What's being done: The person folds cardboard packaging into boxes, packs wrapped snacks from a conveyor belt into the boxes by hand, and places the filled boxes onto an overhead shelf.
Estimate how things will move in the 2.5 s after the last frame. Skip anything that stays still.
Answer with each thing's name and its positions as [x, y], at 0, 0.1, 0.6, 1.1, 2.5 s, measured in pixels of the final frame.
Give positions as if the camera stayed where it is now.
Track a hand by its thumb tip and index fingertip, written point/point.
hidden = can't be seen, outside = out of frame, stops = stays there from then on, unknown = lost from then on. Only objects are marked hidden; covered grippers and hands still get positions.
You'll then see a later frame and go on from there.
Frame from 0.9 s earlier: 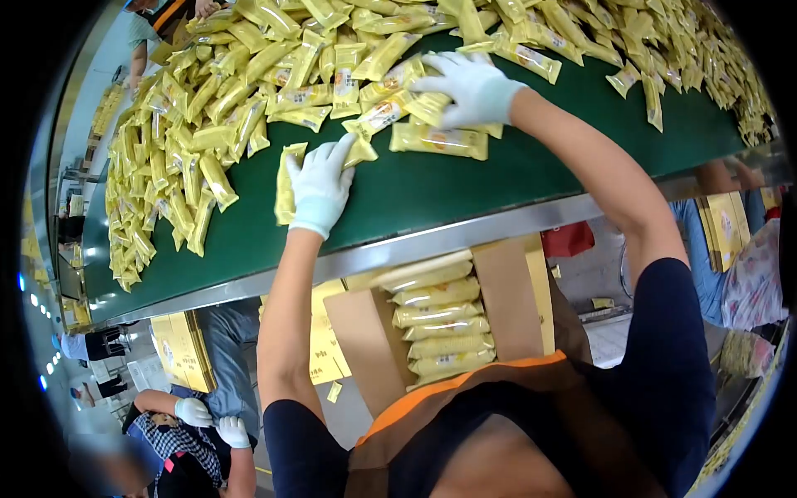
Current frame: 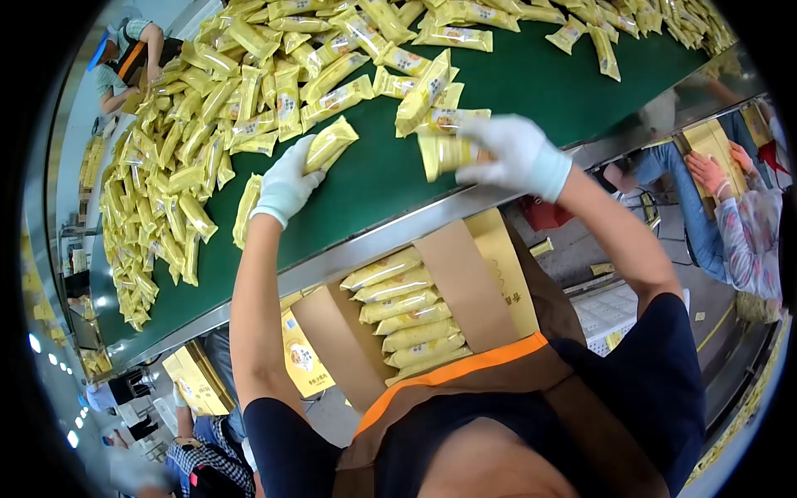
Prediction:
bunch of yellow wrapped snacks: [329, 144] [322, 148] [346, 168] [243, 279] hidden
bunch of yellow wrapped snacks: [448, 151] [427, 114] [455, 142] [391, 357] hidden
left hand: [321, 170]/[311, 138] [319, 167]/[305, 139] [346, 197]/[331, 152] [200, 308]/[232, 245] [366, 310]/[335, 296]
right hand: [457, 174]/[462, 145] [433, 118]/[446, 106] [468, 162]/[454, 115] [412, 374]/[389, 343] unknown

